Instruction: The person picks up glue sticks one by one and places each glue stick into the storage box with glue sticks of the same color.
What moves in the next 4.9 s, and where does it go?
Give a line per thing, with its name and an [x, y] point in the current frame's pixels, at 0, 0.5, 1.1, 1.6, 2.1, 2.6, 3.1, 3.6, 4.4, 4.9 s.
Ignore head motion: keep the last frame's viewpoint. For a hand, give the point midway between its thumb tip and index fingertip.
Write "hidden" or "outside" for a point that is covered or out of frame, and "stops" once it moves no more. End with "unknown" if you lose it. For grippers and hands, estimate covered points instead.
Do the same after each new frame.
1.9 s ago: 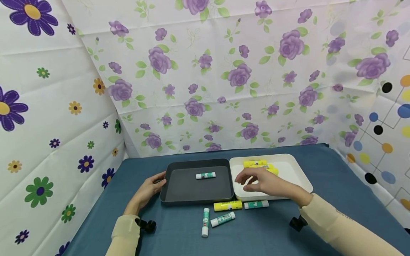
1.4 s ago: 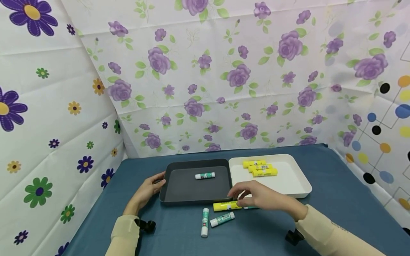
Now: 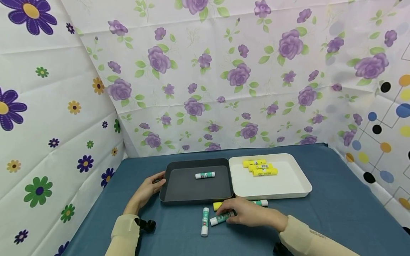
green and white glue stick: [222, 218] [222, 219] [222, 219] [222, 214] [223, 203] [221, 194] [219, 187] [219, 182] [215, 178] [211, 177]
right hand: [218, 216] [218, 217] [219, 217] [219, 212] [219, 201] [218, 192] [216, 185] [217, 180] [213, 176] [209, 174]

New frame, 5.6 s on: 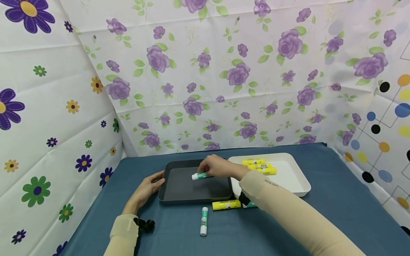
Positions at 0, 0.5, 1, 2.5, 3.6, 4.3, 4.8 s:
right hand: [199, 173] [199, 174] [198, 175] [204, 173] [219, 182] [229, 195] [231, 198]

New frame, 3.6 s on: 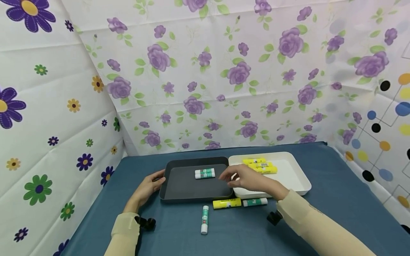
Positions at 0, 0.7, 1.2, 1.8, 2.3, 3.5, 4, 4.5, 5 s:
yellow glue stick: [227, 203] [227, 203] [227, 203] [227, 203] [227, 203] [229, 217] [229, 216] [230, 213] [233, 207]
right hand: [220, 181] [230, 193] [232, 197] [230, 200] [228, 204] [225, 215] [224, 214] [226, 210] [230, 204]

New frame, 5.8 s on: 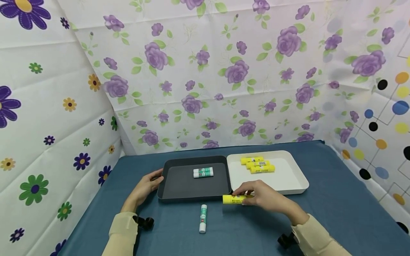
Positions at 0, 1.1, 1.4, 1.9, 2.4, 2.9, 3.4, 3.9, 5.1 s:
yellow glue stick: [236, 199] [253, 177] [261, 173] [266, 174] [264, 173] [262, 174] [262, 173] [262, 173] [265, 174]
right hand: [232, 197] [251, 175] [258, 171] [263, 172] stops

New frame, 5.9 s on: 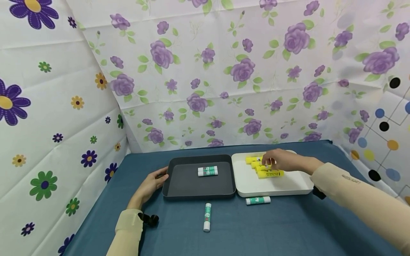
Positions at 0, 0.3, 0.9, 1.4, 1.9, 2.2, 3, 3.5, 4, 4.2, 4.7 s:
right hand: [262, 166] [258, 167] [253, 171] [253, 190] [254, 200] [254, 202] [253, 203] [253, 206] [252, 207] [251, 205] [250, 203]

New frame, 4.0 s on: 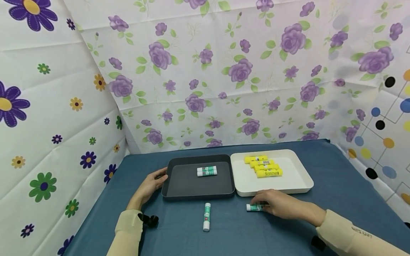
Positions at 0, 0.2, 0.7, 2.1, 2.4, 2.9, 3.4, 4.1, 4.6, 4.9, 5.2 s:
green and white glue stick: [258, 208] [257, 206] [255, 203] [235, 184] [231, 181] [224, 176] [215, 173] [208, 172] [205, 174] [203, 176] [203, 178]
right hand: [251, 206] [250, 204] [249, 202] [231, 183] [227, 180] [220, 174] [212, 170] [204, 169] [203, 170] stops

